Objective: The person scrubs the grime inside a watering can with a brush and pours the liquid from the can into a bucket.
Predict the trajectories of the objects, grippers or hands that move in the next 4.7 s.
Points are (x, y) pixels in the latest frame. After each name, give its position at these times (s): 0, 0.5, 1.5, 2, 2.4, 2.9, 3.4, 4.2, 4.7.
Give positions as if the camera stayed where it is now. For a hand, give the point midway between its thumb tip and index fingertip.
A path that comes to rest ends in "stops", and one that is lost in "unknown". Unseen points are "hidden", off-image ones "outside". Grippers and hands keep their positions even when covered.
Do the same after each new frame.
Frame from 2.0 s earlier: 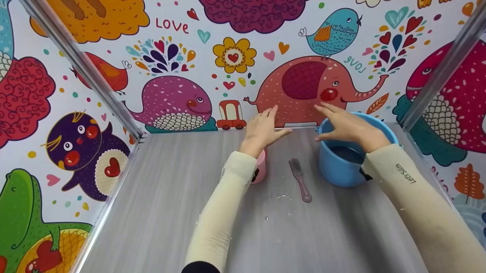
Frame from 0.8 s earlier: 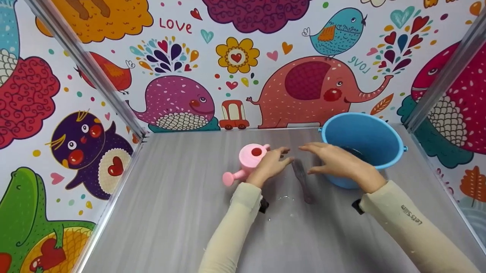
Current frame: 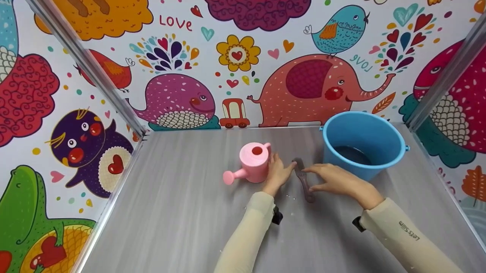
pink watering can: (254, 162) (252, 160) (246, 160) (251, 154) (252, 152) (253, 152) (254, 153) (260, 154) (269, 157)
mauve scrub brush: (303, 180) (303, 180) (303, 179) (302, 178) (302, 178) (299, 178) (296, 172) (281, 154) (279, 151)
left hand: (285, 161) (280, 155) (273, 164) (269, 166) (264, 166) (262, 169) (263, 172) (270, 179) (277, 182)
right hand: (306, 185) (306, 192) (310, 193) (309, 195) (308, 200) (309, 201) (311, 179) (290, 155) (280, 147)

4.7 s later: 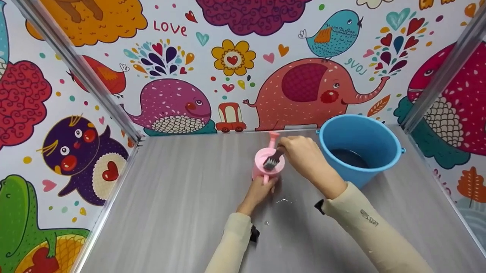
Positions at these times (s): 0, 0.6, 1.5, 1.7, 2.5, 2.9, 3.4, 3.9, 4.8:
mauve scrub brush: (276, 156) (274, 155) (281, 159) (281, 159) (278, 168) (277, 169) (281, 168) stops
right hand: (277, 151) (273, 146) (280, 154) (280, 154) (279, 170) (276, 175) (279, 171) (280, 170) (279, 175)

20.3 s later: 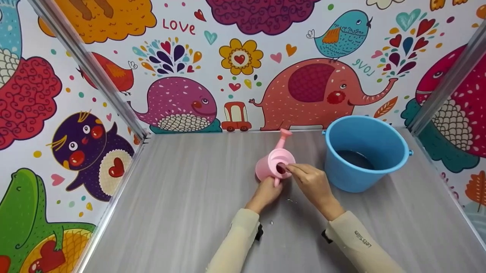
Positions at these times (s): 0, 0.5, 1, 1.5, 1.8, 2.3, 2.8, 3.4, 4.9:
right hand: (288, 173) (279, 171) (279, 171) (279, 171) (280, 170) (281, 170) (281, 170) (276, 174) (279, 175)

